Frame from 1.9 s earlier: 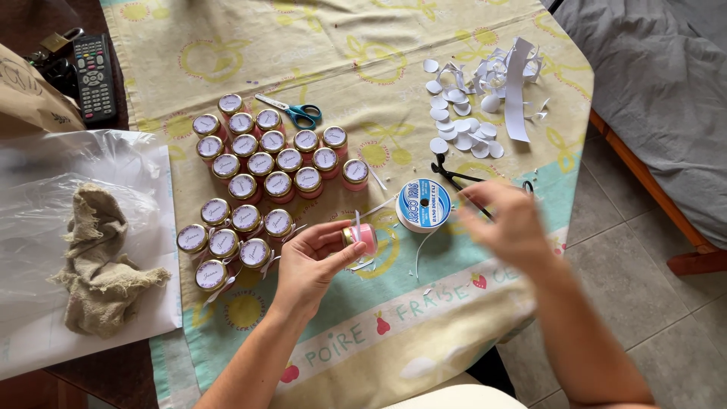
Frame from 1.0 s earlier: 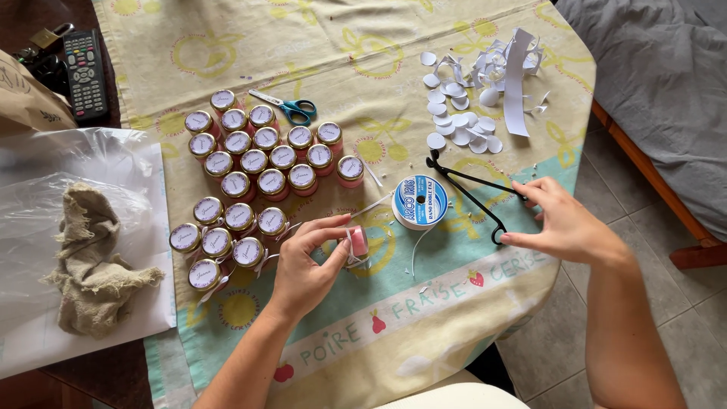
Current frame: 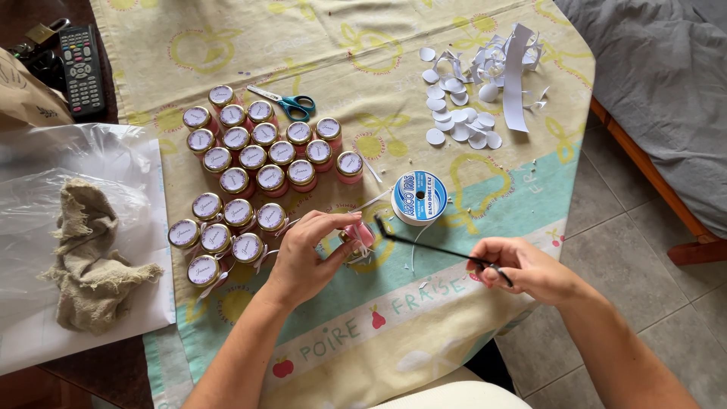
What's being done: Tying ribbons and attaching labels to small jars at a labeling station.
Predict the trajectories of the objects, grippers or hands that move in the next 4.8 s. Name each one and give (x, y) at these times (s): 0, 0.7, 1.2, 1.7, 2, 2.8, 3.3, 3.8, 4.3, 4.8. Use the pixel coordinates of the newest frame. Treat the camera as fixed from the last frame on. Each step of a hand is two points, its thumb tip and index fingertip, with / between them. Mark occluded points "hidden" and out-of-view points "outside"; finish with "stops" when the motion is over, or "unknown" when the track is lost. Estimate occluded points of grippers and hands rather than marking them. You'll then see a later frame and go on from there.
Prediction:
small pink jar with gold lid and ribbon: (357, 234) (351, 235) (350, 234) (351, 234) (353, 237) (358, 240) (355, 239) (316, 221) (306, 208) (305, 210)
black wick trimmer scissors: (437, 249) (427, 251) (424, 250) (420, 251) (417, 255) (477, 192) (484, 198) stops
left hand: (357, 242)/(360, 219) (364, 243)/(368, 214) (370, 245)/(369, 210) (371, 249)/(370, 208) (373, 251)/(372, 209) (364, 268)/(357, 197) (354, 254)/(357, 205) (312, 233)/(331, 211) (295, 227)/(323, 196) (307, 187)/(296, 159)
right hand: (480, 269)/(469, 269) (469, 272)/(461, 265) (469, 274)/(459, 265) (461, 274)/(456, 270) (457, 277)/(453, 274) (501, 227)/(507, 218) (403, 243)/(392, 207) (344, 230)/(335, 183) (374, 190)/(364, 174) (390, 165)/(384, 152)

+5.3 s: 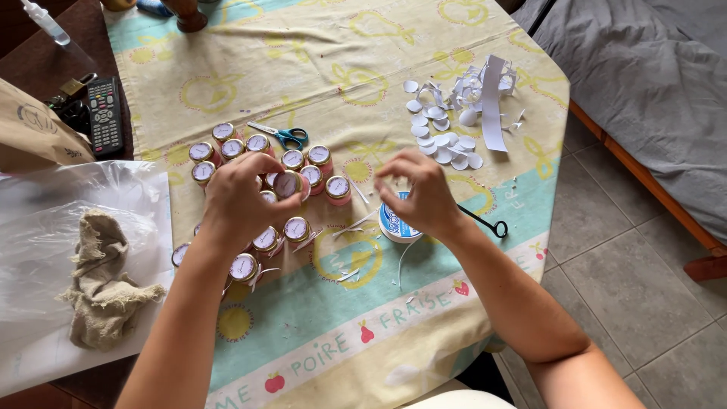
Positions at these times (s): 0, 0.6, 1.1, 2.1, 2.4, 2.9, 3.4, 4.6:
small pink jar with gold lid: (290, 185) (351, 294) (363, 288) (351, 283) stops
ribbon spool with blue label: (399, 219) (399, 219) (399, 219) (399, 219) (399, 219) (399, 219) (408, 214) (392, 182)
thin white ribbon strand: (401, 262) (401, 259) (430, 185) (447, 111) (426, 189) (391, 313) (391, 313) (409, 273)
left hand: (301, 198)/(277, 174) (357, 309)/(342, 288) (377, 307)/(356, 279) (365, 300)/(345, 274) (364, 306)/(347, 273) (384, 230)/(378, 224) (410, 237)/(406, 186) (405, 201)/(373, 158)
right hand: (377, 184)/(375, 177) (399, 247)/(398, 249) (433, 170)/(436, 177) (466, 20)/(478, 25) (379, 163)/(376, 148) (449, 220)/(452, 211) (433, 216)/(435, 206) (400, 291)/(401, 297)

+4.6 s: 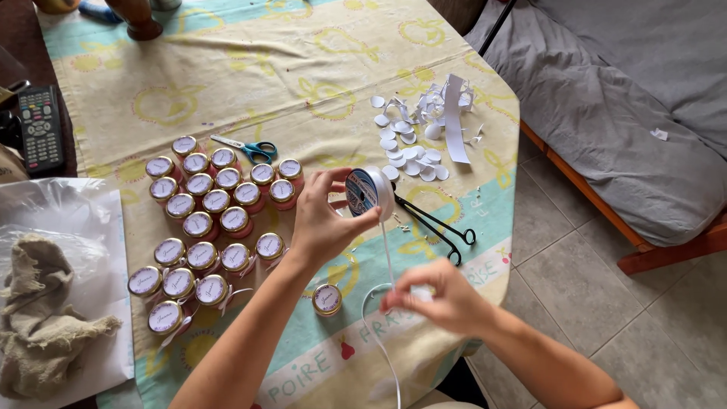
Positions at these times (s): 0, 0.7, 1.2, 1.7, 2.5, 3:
ribbon spool with blue label: (369, 194) (387, 230) (376, 216) stops
thin white ribbon strand: (389, 284) (402, 343) (395, 261) (357, 269) (345, 330) (392, 291)
left hand: (383, 213)/(349, 171) (387, 261)/(378, 224) (401, 264)/(413, 257) (362, 296)/(379, 302) (337, 258)/(335, 240) (361, 245)/(375, 225)
right hand: (384, 303)/(384, 309) (417, 408)/outside (404, 226)/(399, 231) (386, 217)/(397, 246) (359, 357)/(362, 349) (459, 250)/(468, 225)

